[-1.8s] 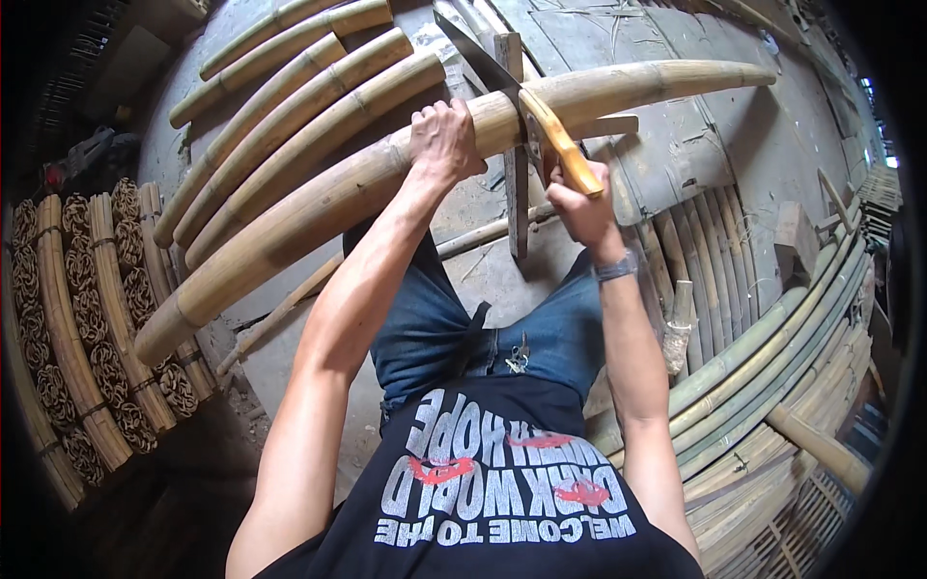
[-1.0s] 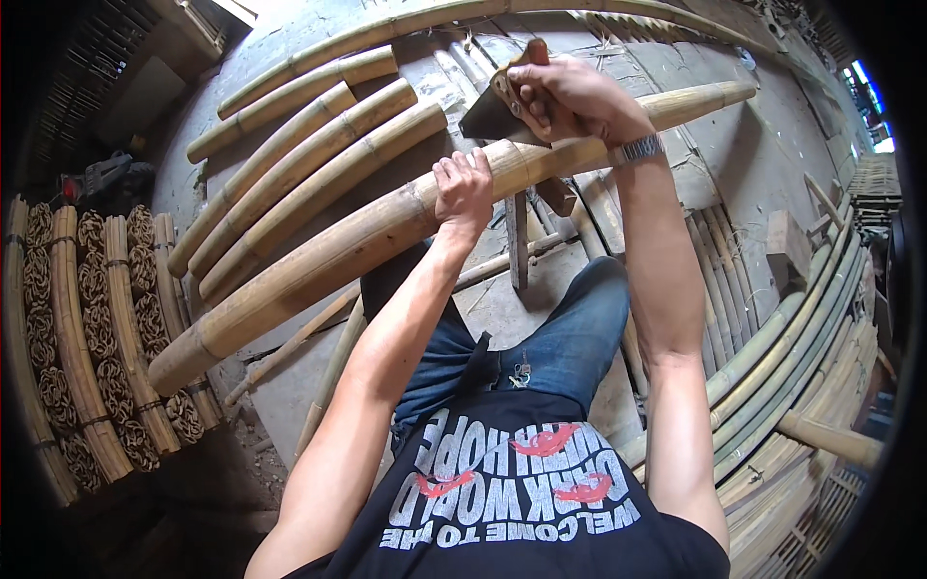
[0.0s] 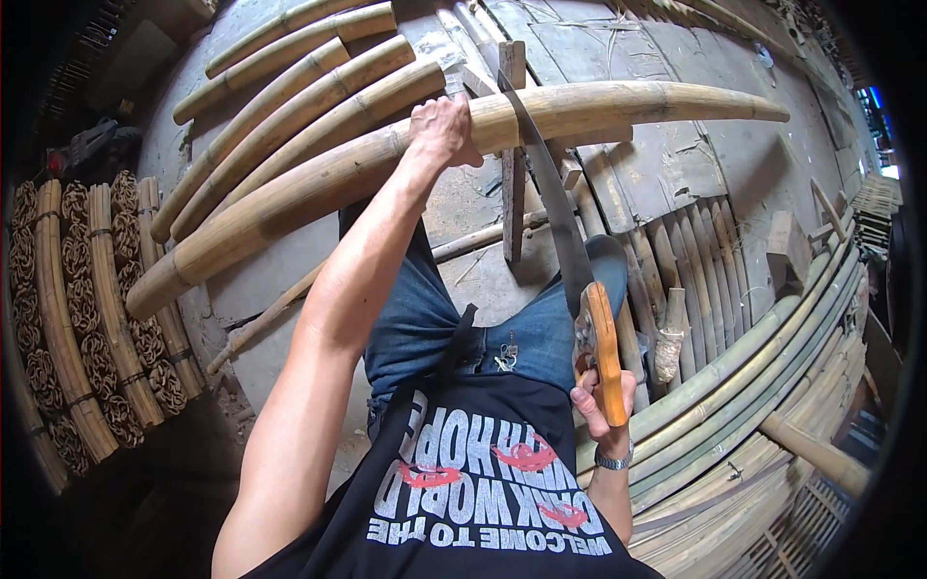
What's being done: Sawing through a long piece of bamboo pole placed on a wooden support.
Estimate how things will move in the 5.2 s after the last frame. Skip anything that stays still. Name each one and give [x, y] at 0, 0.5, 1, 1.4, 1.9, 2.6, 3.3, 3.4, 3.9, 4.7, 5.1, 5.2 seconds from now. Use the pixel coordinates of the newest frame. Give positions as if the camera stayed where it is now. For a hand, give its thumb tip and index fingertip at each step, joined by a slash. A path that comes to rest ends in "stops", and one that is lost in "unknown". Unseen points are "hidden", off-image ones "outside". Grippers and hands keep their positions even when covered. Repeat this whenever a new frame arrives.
hand saw with orange wooden handle: [577, 268] [558, 199] [518, 99] [522, 94] [494, 28] outside [584, 146] [577, 144] [572, 161] [573, 189] [593, 201] [593, 198]
long thick bamboo pole: [466, 129] [463, 125] [462, 118] [468, 123] [475, 130] [464, 136] [461, 133] [458, 130] [449, 130] stops
left hand: [474, 157]/[454, 112] [469, 151]/[449, 106] [460, 153]/[439, 105] [459, 142]/[457, 97] [475, 133]/[474, 101] [465, 159]/[457, 113] [471, 168]/[458, 105] [467, 165]/[456, 107] [456, 162]/[457, 105] [462, 162]/[451, 104] [460, 162]/[447, 112] [460, 162]/[447, 112]
right hand: [574, 383]/[586, 392] [572, 287]/[581, 294] [552, 161]/[557, 155] [546, 138]/[548, 139] outside outside [622, 255]/[624, 252] [620, 254]/[621, 256] [619, 255]/[622, 263] [623, 286]/[628, 294] [649, 295]/[648, 306] [651, 294]/[650, 304]

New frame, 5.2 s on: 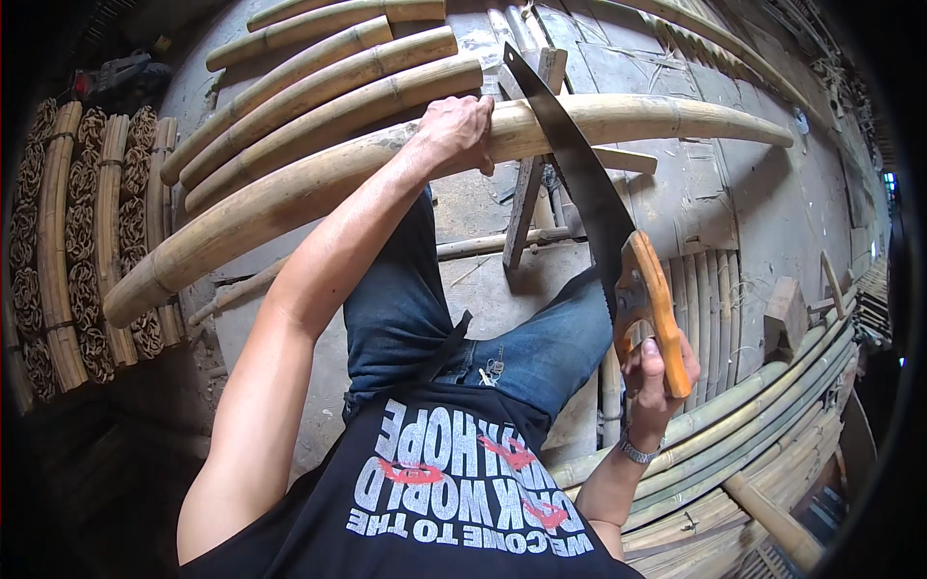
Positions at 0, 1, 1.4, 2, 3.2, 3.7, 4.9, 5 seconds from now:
hand saw with orange wooden handle: [610, 229] [612, 210] [597, 215] [540, 88] [569, 173] [592, 290] [602, 250] [602, 240]
right hand: [648, 336]/[644, 346] [669, 314]/[671, 298] [632, 325]/[629, 330] [578, 131]/[576, 148] [592, 276]/[592, 283] [607, 409]/[602, 403] [630, 359]/[628, 345] [629, 344]/[626, 330]

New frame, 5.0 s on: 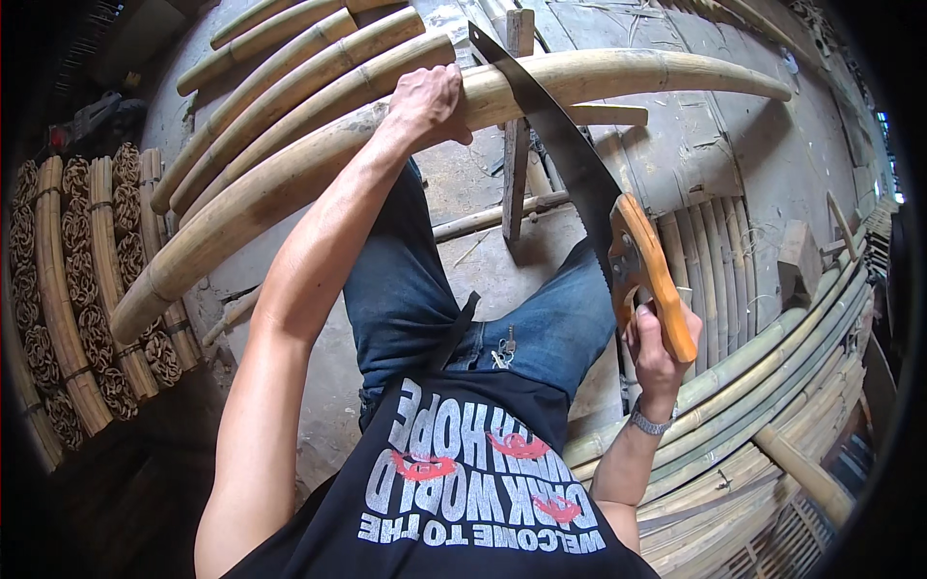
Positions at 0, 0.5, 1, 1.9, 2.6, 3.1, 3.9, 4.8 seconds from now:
hand saw with orange wooden handle: [597, 198] [580, 181] [476, 36] [632, 47] [578, 185] [595, 213] [599, 246] [570, 128]
left hand: [459, 127]/[448, 81] [453, 128]/[441, 77] [452, 136]/[442, 83] [455, 132]/[454, 100] [449, 135]/[448, 83] stops
right hand: [640, 305]/[635, 291] [607, 270]/[601, 264] [504, 66]/[508, 74] [649, 153]/[659, 166] [620, 294]/[617, 296] [640, 334]/[632, 329] [632, 386]/[630, 370] [615, 240]/[614, 232]

